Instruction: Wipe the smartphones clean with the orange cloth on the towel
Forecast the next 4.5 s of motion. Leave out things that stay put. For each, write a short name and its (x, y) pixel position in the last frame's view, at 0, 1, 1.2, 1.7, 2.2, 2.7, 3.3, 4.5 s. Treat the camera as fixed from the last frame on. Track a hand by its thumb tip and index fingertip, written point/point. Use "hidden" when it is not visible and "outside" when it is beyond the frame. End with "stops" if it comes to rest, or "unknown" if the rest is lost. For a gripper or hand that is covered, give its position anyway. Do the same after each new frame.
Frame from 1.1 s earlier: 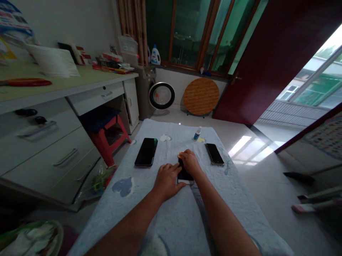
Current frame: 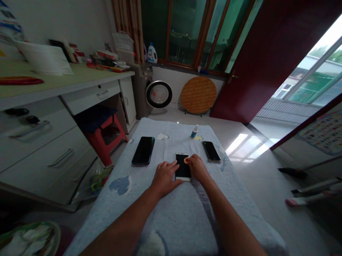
small orange cloth: (186, 160) (177, 156) (177, 162) (185, 172) (178, 172) (183, 174) (179, 154) (185, 153)
left hand: (182, 182)/(181, 166) (183, 182)/(179, 161) (181, 180)/(177, 157) (182, 183)/(180, 165) stops
right hand: (189, 162)/(184, 163) (178, 156)/(175, 158) (177, 167)/(174, 169) (186, 175)/(182, 177) (180, 178)/(175, 181) (186, 177)/(181, 179) (181, 154)/(179, 156) (186, 153)/(183, 153)

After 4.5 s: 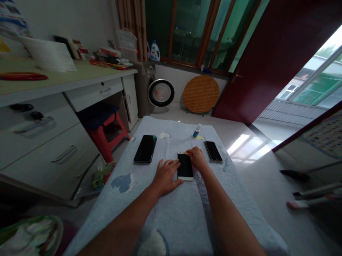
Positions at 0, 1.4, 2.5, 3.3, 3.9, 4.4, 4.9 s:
small orange cloth: (187, 152) (180, 155) (178, 153) (179, 153) (179, 153) (181, 168) (188, 173)
right hand: (188, 153)/(185, 153) (182, 155)/(179, 156) (180, 154)/(177, 155) (182, 153)/(179, 154) (182, 152)/(180, 154) (182, 172)/(178, 175) (190, 176)/(185, 178)

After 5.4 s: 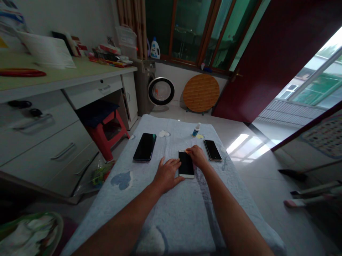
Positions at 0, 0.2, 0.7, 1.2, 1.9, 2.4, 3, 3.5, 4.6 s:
small orange cloth: (186, 151) (191, 160) (192, 167) (191, 152) (182, 149) (180, 149) (178, 157) (181, 151) (179, 171)
left hand: (184, 178)/(183, 163) (184, 178)/(183, 164) (183, 178)/(183, 164) (183, 178)/(183, 164) (185, 178)/(183, 164) (185, 178)/(184, 164) (182, 177)/(177, 152) (185, 179)/(183, 161) (180, 174)/(180, 155)
right hand: (188, 152)/(185, 152) (191, 162)/(188, 163) (193, 169)/(189, 168) (191, 152)/(189, 151) (185, 149)/(182, 149) (183, 149)/(180, 149) (178, 165)/(175, 164) (183, 153)/(180, 155) (182, 178)/(177, 179)

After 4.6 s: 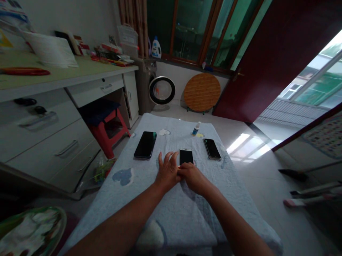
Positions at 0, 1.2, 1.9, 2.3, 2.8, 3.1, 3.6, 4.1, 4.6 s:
small orange cloth: (179, 169) (176, 150) (191, 154) (194, 171) (193, 172) (182, 171) (192, 172) (186, 152) (187, 173)
left hand: (179, 171)/(180, 153) (186, 176)/(185, 167) (185, 176)/(185, 166) (185, 176)/(185, 166) (175, 169)/(185, 166) (177, 170)/(185, 166) (180, 176)/(185, 166) (183, 176)/(185, 163) (184, 175)/(184, 161)
right hand: (181, 175)/(176, 177) (177, 150)/(175, 153) (193, 156)/(189, 153) (196, 174)/(191, 173) (193, 176)/(190, 180) (182, 177)/(179, 179) (194, 177)/(190, 179) (188, 154)/(184, 155) (191, 173)/(185, 175)

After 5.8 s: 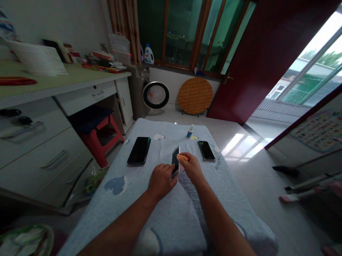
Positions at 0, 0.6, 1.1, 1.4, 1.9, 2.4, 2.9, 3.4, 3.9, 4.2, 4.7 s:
small orange cloth: (182, 158) (179, 160) (179, 162) (178, 164) (176, 165) (171, 151) (179, 152) (182, 170) (180, 155) (173, 151) (168, 157)
left hand: (175, 176)/(176, 168) (171, 167)/(171, 156) (176, 179)/(175, 161) (175, 179)/(174, 165) (174, 179)/(172, 163) (175, 179)/(173, 163) (176, 179)/(172, 163) (176, 178)/(173, 163) (175, 179)/(173, 163) (175, 179)/(173, 164) (175, 178)/(168, 157)
right hand: (180, 159)/(178, 157) (177, 161)/(176, 158) (181, 164)/(178, 159) (179, 166)/(175, 165) (178, 166)/(173, 167) (174, 152)/(170, 152) (181, 152)/(178, 152) (184, 171)/(180, 171) (182, 157)/(180, 157) (175, 152)/(173, 151) (168, 156)/(167, 158)

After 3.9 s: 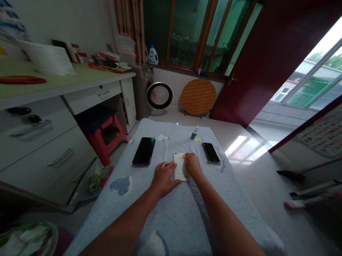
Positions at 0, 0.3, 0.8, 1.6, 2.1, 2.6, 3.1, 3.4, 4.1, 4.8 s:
small orange cloth: (184, 156) (177, 152) (173, 158) (174, 156) (175, 155) (175, 153) (176, 152) (184, 152) (180, 161) (180, 151)
left hand: (180, 182)/(178, 165) (180, 181)/(178, 166) (180, 180)/(173, 158) (178, 178)/(172, 155) (180, 180)/(181, 172) (180, 178)/(179, 172) (181, 179)/(181, 174) stops
right hand: (187, 158)/(185, 158) (180, 153)/(177, 153) (173, 157)/(172, 159) (173, 173)/(173, 175) (176, 155)/(174, 156) (176, 168)/(175, 170) (178, 152)/(175, 153) (187, 152)/(184, 152) (181, 166)/(179, 165) (183, 152)/(181, 152)

